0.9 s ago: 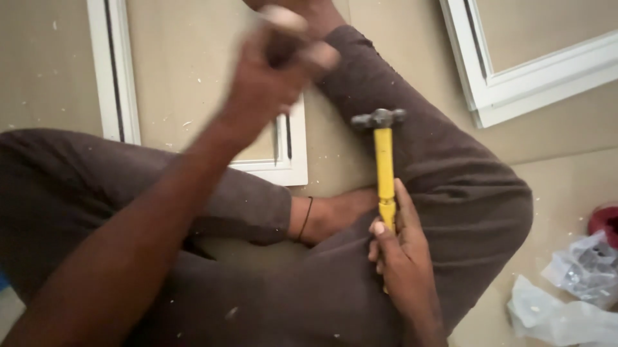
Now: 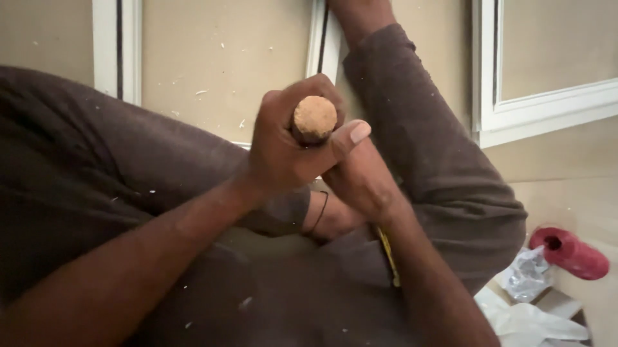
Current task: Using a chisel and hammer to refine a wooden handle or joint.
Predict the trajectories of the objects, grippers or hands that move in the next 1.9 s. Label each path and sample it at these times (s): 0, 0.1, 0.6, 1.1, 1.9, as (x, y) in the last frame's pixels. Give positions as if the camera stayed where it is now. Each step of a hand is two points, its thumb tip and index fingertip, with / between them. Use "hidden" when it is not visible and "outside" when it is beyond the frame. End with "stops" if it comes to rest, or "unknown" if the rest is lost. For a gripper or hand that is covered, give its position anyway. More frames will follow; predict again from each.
wooden-handled chisel: (313, 129) (312, 128) (226, 118) (348, 159) (308, 168)
left hand: (359, 126)/(336, 125) (353, 127)/(331, 123) (240, 85)/(237, 104) (406, 179)/(407, 162) (371, 227)/(355, 217)
right hand: (320, 155)/(312, 132) (314, 147)/(307, 131) (264, 147)/(277, 140) (316, 151)/(303, 140) (290, 156)/(298, 150)

